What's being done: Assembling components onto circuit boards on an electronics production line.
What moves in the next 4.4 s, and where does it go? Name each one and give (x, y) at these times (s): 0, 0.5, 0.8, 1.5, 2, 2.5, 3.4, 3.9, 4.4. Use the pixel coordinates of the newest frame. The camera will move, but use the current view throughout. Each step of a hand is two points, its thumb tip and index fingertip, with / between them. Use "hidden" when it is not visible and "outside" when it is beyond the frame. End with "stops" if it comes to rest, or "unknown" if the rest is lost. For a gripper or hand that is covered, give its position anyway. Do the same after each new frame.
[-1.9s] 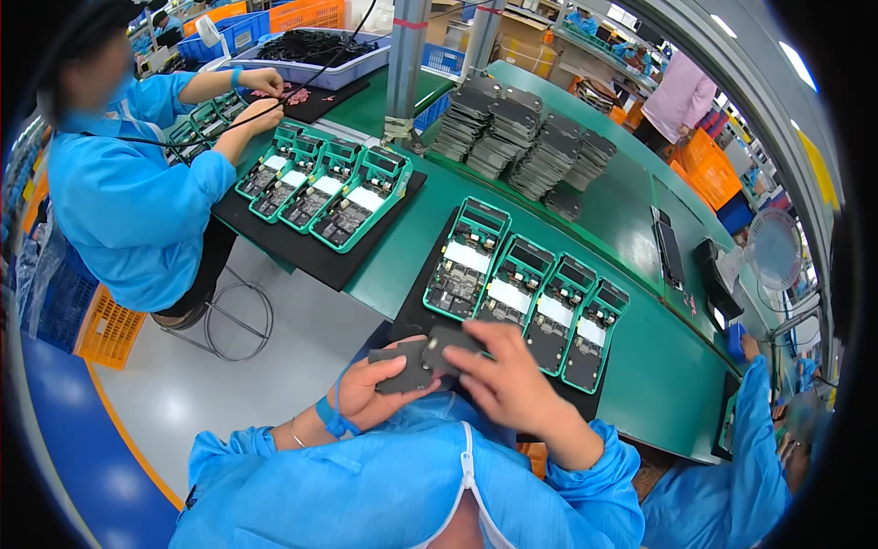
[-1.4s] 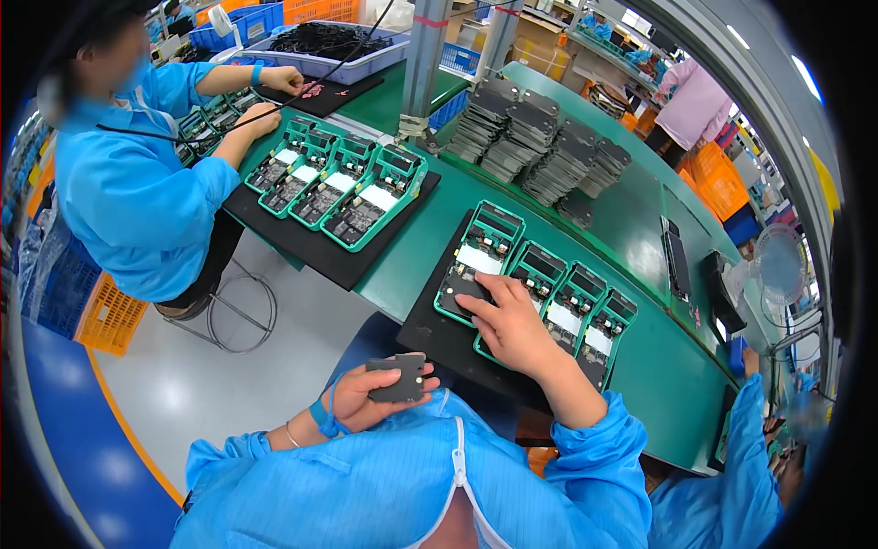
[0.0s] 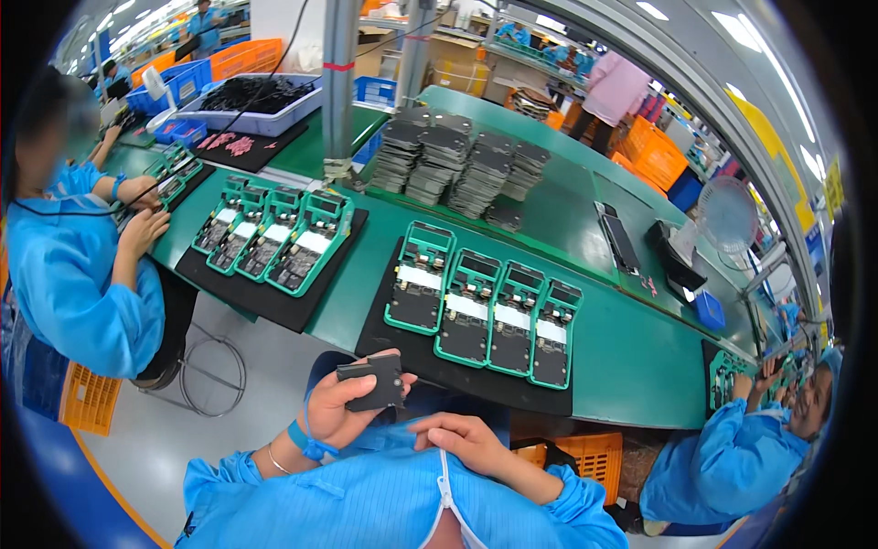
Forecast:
black tray of four green housings: (480, 316) (485, 315) (503, 324) (641, 362) stops
small stack of dark cover plates: (370, 383) (367, 373) (386, 378) (439, 406) (407, 411) (331, 430) (239, 399) (212, 337) (248, 345)
left hand: (372, 381)/(394, 355) (367, 369)/(387, 343) (387, 380)/(409, 358) (442, 402)/(456, 378) (395, 398)/(417, 390) (349, 423)/(372, 400) (224, 403)/(258, 376) (199, 327)/(240, 324) (250, 335)/(288, 339)
right hand: (433, 435)/(412, 425) (493, 373)/(458, 375) (507, 380)/(474, 387) (657, 398)/(646, 398) (580, 382)/(583, 371) (318, 303)/(313, 307) (379, 311)/(370, 296) (377, 356)/(395, 347) (275, 391)/(277, 347)

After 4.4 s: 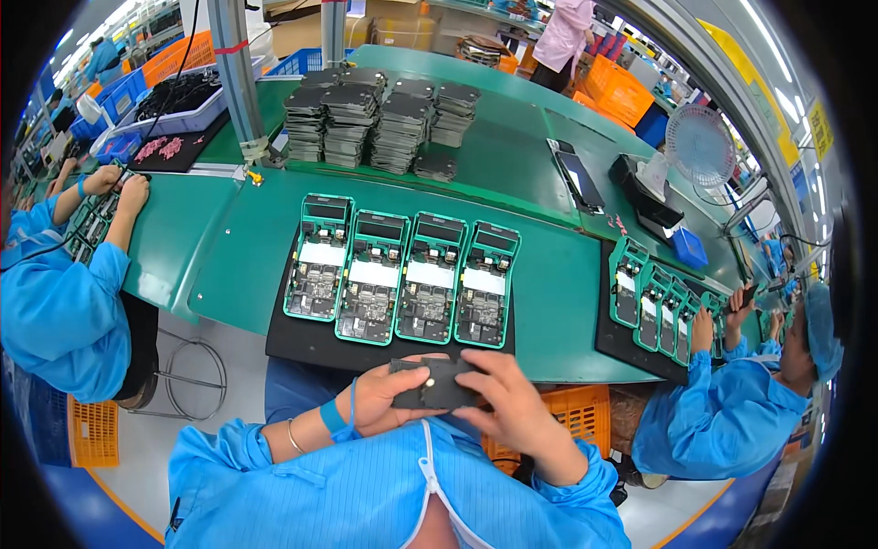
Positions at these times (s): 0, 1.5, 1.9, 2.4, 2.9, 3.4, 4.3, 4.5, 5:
small stack of dark cover plates: (416, 384) (383, 384) (376, 379) (359, 381) (343, 387) (325, 386) (297, 372) (293, 366) (283, 349)
dark cover plate: (450, 383) (489, 318) stops
dark cover plate: hidden hidden hidden (371, 327) (357, 319) (340, 319) stops
dark cover plate: hidden hidden hidden hidden hidden (380, 364) (348, 283) (564, 312) (564, 312)
left hand: (425, 375)/(449, 363) (376, 381)/(410, 364) (367, 376)/(395, 361) (349, 371)/(380, 359) (334, 391)/(366, 366) (319, 379)/(344, 358) (291, 365)/(312, 349) (281, 360)/(306, 345) (270, 339)/(296, 324)
right hand: (462, 413)/(465, 377) (443, 341)/(423, 320) (424, 368)/(414, 336) (401, 354)/(388, 329) (388, 353)/(374, 323) (364, 409)/(332, 370) (326, 337)/(315, 308) (340, 403)/(329, 393) (436, 339)/(392, 352)

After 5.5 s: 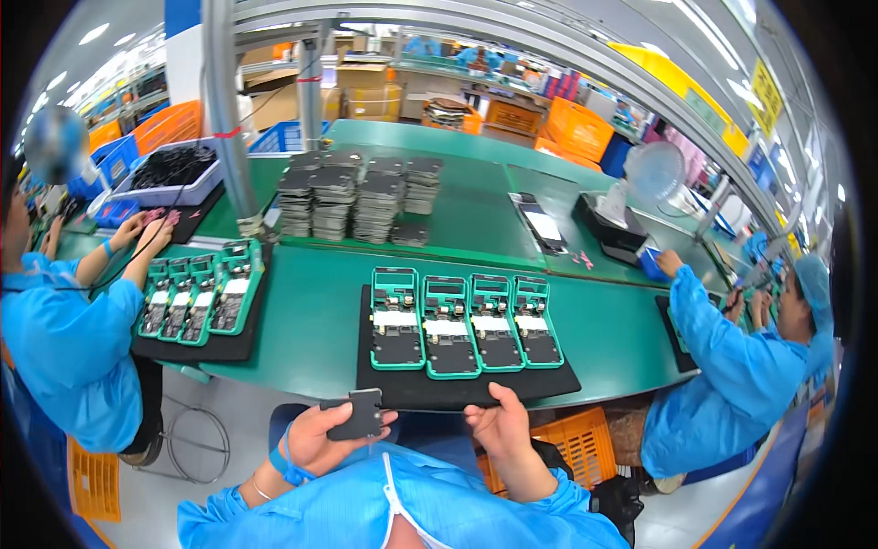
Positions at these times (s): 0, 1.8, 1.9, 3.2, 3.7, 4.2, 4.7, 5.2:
black tray of four green housings: (464, 334) (576, 335) stops
small stack of dark cover plates: (353, 414) (213, 446) (192, 435) (200, 385) (202, 389) (195, 383) (189, 380) (187, 387)
dark cover plate: hidden hidden hidden (262, 334) (248, 334) (241, 332) stops
dark cover plate: hidden hidden hidden hidden hidden (206, 381) (214, 338) (223, 335)
left hand: (346, 405)/(372, 394) (207, 458)/(232, 432) (185, 445)/(209, 420) (192, 376)/(221, 377) (194, 381)/(222, 382) (187, 376)/(215, 375) (180, 370)/(207, 372) (178, 377)/(205, 379)
right hand: (499, 386)/(479, 387) (274, 337)/(277, 334) (281, 341)/(280, 339) (278, 361)/(270, 334) (266, 363)/(253, 340) (219, 398)/(207, 364) (220, 370)/(205, 339) (228, 357)/(212, 338)

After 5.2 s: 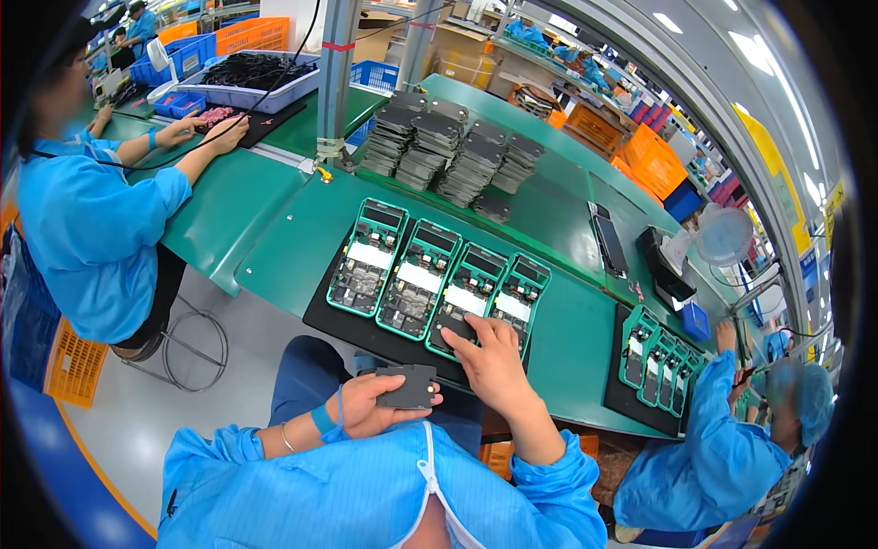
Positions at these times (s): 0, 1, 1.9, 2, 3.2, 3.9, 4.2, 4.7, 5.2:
black tray of four green housings: (434, 290) (434, 290) (434, 290) (434, 290) (434, 290) (440, 294) (455, 298) (540, 339) (543, 335)
dark cover plate: (451, 329) hidden (562, 374) stops
dark cover plate: hidden (417, 314) (528, 351) stops
dark cover plate: hidden (378, 364) (358, 366) (357, 365) (489, 326) stops
left hand: (401, 377)/(429, 378) (367, 353)/(397, 347) (350, 364)/(379, 349) (348, 361)/(378, 348) (336, 323)/(318, 283) (305, 296)/(311, 268) (308, 311)/(318, 284) (423, 340)/(430, 309) (373, 292)/(384, 255)
right hand: (461, 355)/(447, 334) (418, 345)/(414, 312) (368, 395)/(350, 357) (369, 391)/(349, 354) (358, 402)/(343, 391) (453, 354)/(417, 359) (453, 352)/(429, 362) (526, 381)/(504, 381) (522, 403)/(509, 397)

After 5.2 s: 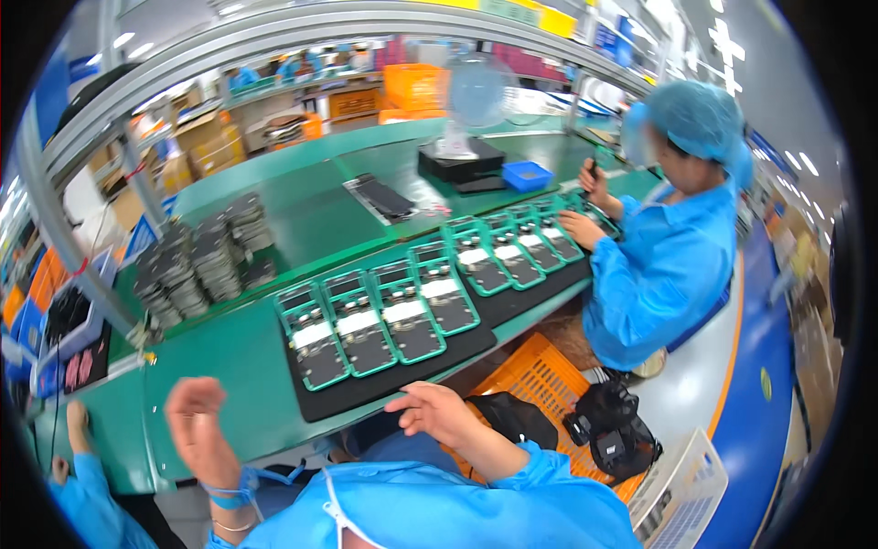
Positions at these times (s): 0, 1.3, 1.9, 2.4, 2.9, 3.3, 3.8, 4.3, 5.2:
left hand: (204, 420)/(193, 389) (235, 497)/(206, 508) (234, 528)/(219, 543) (242, 496)/(221, 517) (256, 516)/(236, 526) (276, 516)/(249, 548) (263, 495)/(238, 517) (228, 507)/(206, 507) (244, 485)/(219, 481)
right hand: (414, 387)/(402, 392) (352, 446)/(351, 445) (353, 449)/(353, 449) (356, 460)/(360, 459) (357, 462)/(363, 462) (359, 461)/(364, 461) (361, 464)/(367, 463) (359, 459)/(366, 460) (350, 467)/(358, 468)

